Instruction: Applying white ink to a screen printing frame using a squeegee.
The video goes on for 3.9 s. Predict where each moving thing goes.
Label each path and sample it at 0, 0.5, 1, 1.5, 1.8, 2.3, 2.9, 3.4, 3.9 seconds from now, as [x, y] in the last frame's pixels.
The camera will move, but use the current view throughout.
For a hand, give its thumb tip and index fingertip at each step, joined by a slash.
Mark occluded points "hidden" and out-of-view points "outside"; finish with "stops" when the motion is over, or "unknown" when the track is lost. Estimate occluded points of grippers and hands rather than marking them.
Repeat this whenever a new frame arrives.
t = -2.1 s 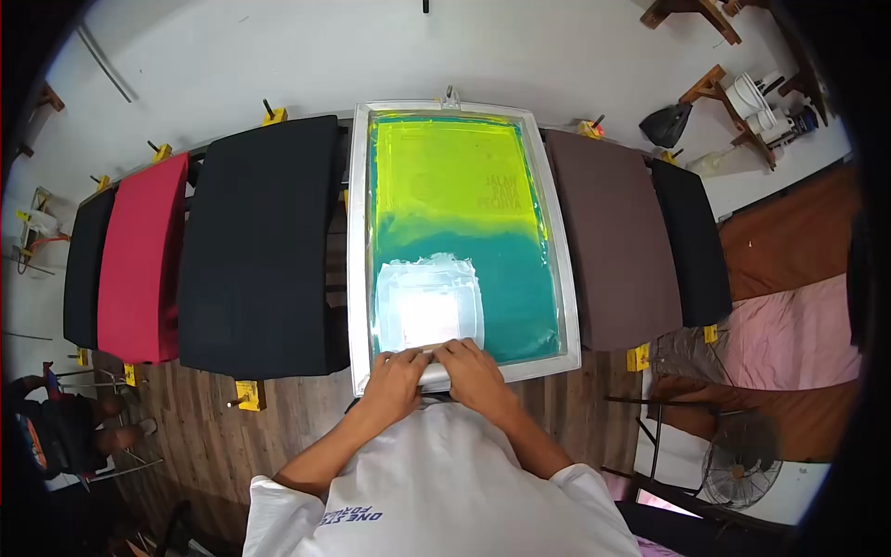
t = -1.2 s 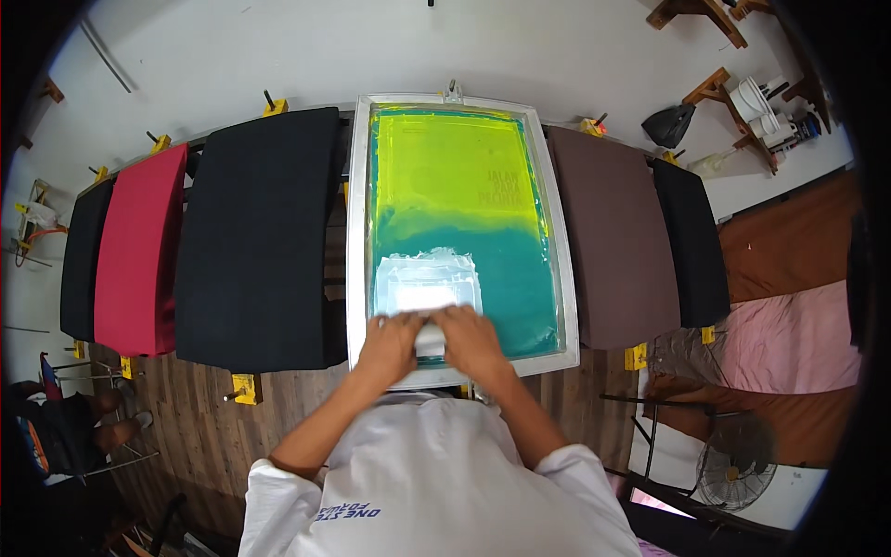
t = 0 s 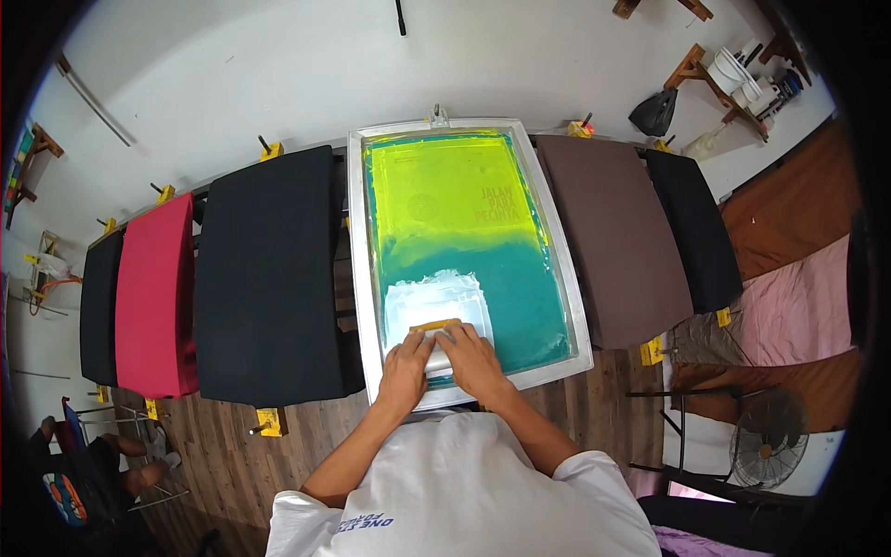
squeegee with metal handle and yellow blade: [437, 347] [439, 350] [441, 355] [443, 364] [444, 371] [449, 382] [449, 384] [439, 355] [436, 336]
left hand: [417, 370]/[431, 337] [417, 376]/[433, 341] [420, 387]/[434, 348] [423, 393]/[437, 358] [426, 400]/[440, 364] [428, 409]/[444, 374] [428, 405]/[443, 373] [418, 381]/[432, 347] [415, 354]/[430, 326]
right hand: [458, 357]/[441, 335] [461, 366]/[443, 342] [465, 376]/[446, 348] [467, 381]/[448, 354] [468, 386]/[449, 360] [472, 397]/[454, 369] [472, 393]/[453, 372] [461, 368]/[445, 345] [462, 349]/[443, 329]

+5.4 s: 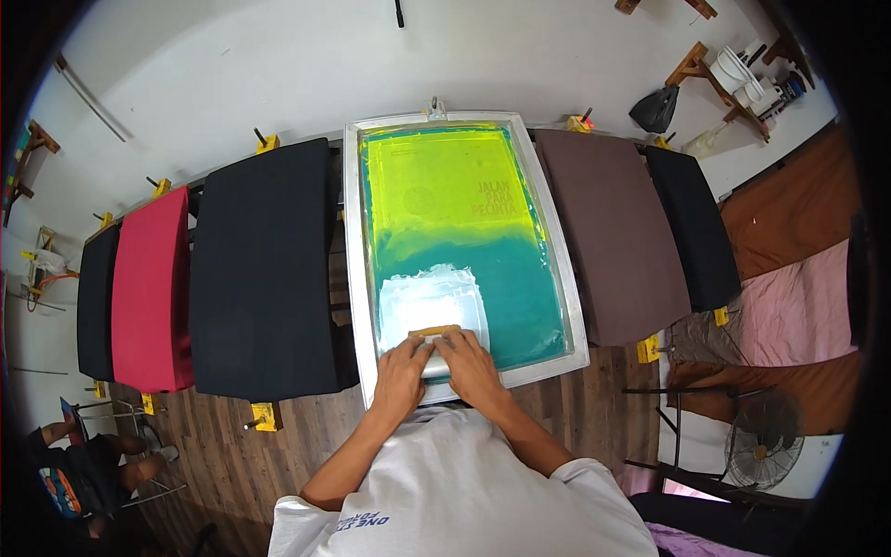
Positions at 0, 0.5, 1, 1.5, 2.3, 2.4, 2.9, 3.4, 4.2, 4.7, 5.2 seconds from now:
squeegee with metal handle and yellow blade: [436, 352] [439, 363] [441, 378] [429, 317] [436, 334] [443, 362] [444, 321] [444, 335] [448, 375] [450, 380] [451, 383]
left hand: [414, 374]/[430, 343] [418, 388]/[434, 355] [421, 402]/[436, 369] [407, 333]/[421, 308] [416, 355]/[430, 323] [424, 382]/[436, 352] [424, 340]/[437, 314] [424, 351]/[432, 334] [425, 392]/[438, 367] [427, 402]/[440, 372] [432, 407]/[441, 376]
right hand: [460, 365]/[441, 341] [459, 372]/[442, 352] [461, 385]/[448, 367] [452, 320]/[432, 306] [461, 347]/[442, 325] [467, 378]/[448, 356] [466, 332]/[445, 309] [465, 341]/[442, 321] [469, 386]/[449, 361] [511, 401]/[522, 376] [512, 404]/[501, 409]

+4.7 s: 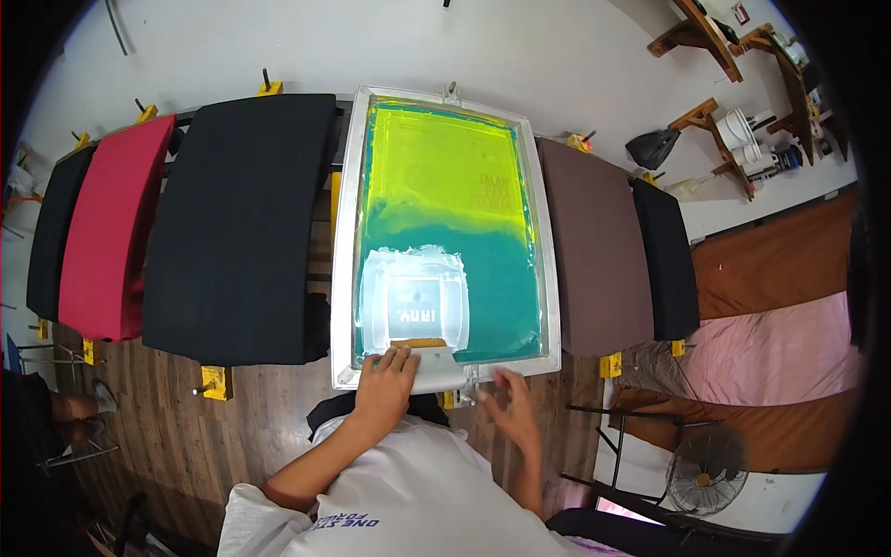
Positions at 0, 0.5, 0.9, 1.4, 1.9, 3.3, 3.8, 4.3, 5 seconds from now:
left hand: [396, 387]/[414, 356] [399, 392]/[414, 360] [401, 389]/[414, 360] [401, 390]/[414, 361] [398, 393]/[413, 362] [396, 405]/[419, 364] [399, 400]/[416, 361] [406, 395]/[418, 359] [407, 371]/[418, 352]
right hand: [481, 396]/[494, 371] [479, 400]/[466, 404] [478, 397]/[469, 403] [477, 395]/[465, 404] [476, 397]/[462, 406] [478, 396]/[465, 410] [481, 395]/[470, 409] [485, 396]/[472, 407] [443, 379]/[443, 348]

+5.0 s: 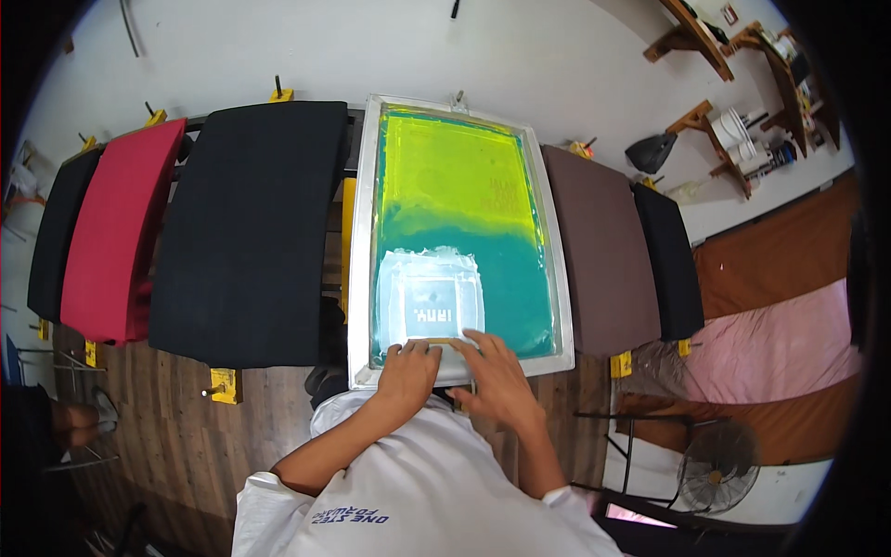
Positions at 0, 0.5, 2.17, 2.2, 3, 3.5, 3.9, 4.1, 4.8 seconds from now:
squeegee with metal handle and yellow blade: [441, 361] [448, 300] [418, 347] [420, 353] [442, 320] [442, 303] [452, 336] [444, 308] [444, 305]
left hand: [423, 373]/[434, 353] [425, 313]/[432, 303] [395, 365]/[410, 332] [397, 377]/[411, 344] [422, 318]/[439, 311] [416, 312]/[435, 295] [420, 348]/[439, 324] [418, 319]/[433, 298] [420, 310]/[436, 297]
right hand: [461, 378]/[462, 346] [470, 311]/[459, 302] [443, 349]/[424, 335] [445, 359]/[425, 345] [460, 335]/[456, 316] [462, 310]/[449, 292] [469, 347]/[451, 320] [464, 319]/[448, 293] [464, 312]/[453, 292]

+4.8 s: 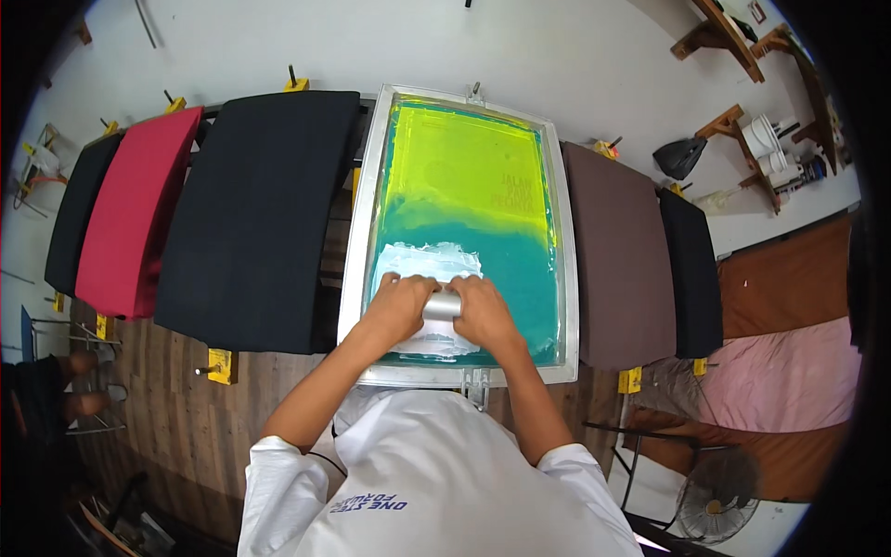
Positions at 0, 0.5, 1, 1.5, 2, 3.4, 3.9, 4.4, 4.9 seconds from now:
squeegee with metal handle and yellow blade: [441, 304] [429, 319] [426, 364] [430, 345] [434, 305] [431, 326] [427, 310] [425, 326] [428, 328]
left hand: [416, 307]/[434, 295] [396, 334]/[424, 305] [396, 383]/[422, 351] [402, 362]/[422, 335] [407, 322]/[423, 294] [403, 347]/[426, 315] [396, 335]/[420, 302] [393, 351]/[419, 314] [396, 357]/[423, 314]
right hand: [463, 313]/[452, 291] [448, 327]/[437, 307] [448, 375]/[437, 356] [455, 370]/[441, 335] [456, 326]/[440, 295] [454, 347]/[440, 321] [449, 330]/[438, 298] [451, 343]/[437, 311] [451, 351]/[435, 317]

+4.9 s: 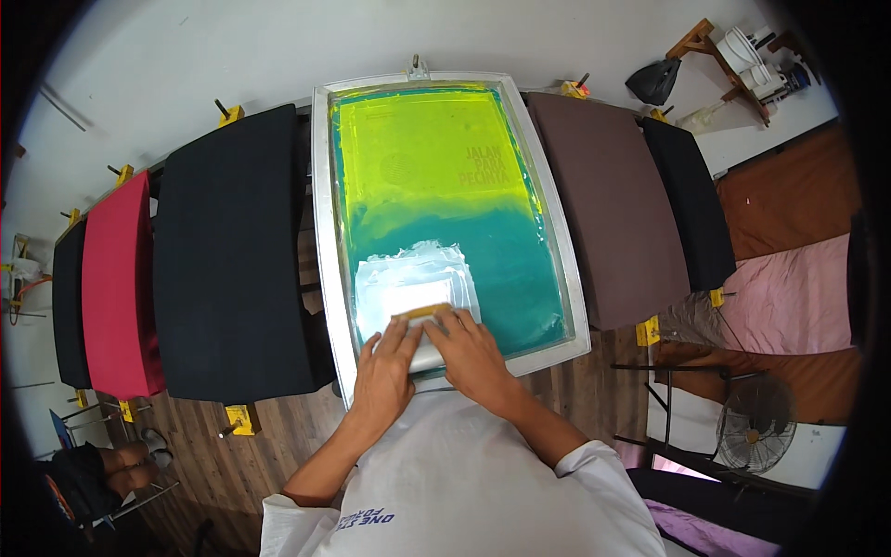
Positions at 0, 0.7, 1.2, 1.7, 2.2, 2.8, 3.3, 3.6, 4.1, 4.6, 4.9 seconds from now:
squeegee with metal handle and yellow blade: [425, 337] [426, 341] [429, 355] [431, 354] [435, 370] [440, 376] [439, 378] [418, 301] [435, 374] [432, 360] [427, 339]
right hand: [455, 353]/[430, 323] [456, 363]/[431, 329] [460, 371]/[435, 342] [462, 373]/[437, 341] [466, 387]/[437, 357] [473, 394]/[443, 364] [473, 391]/[442, 366] [446, 308]/[420, 286] [464, 379]/[438, 359] [462, 378]/[435, 349] [458, 347]/[431, 322]

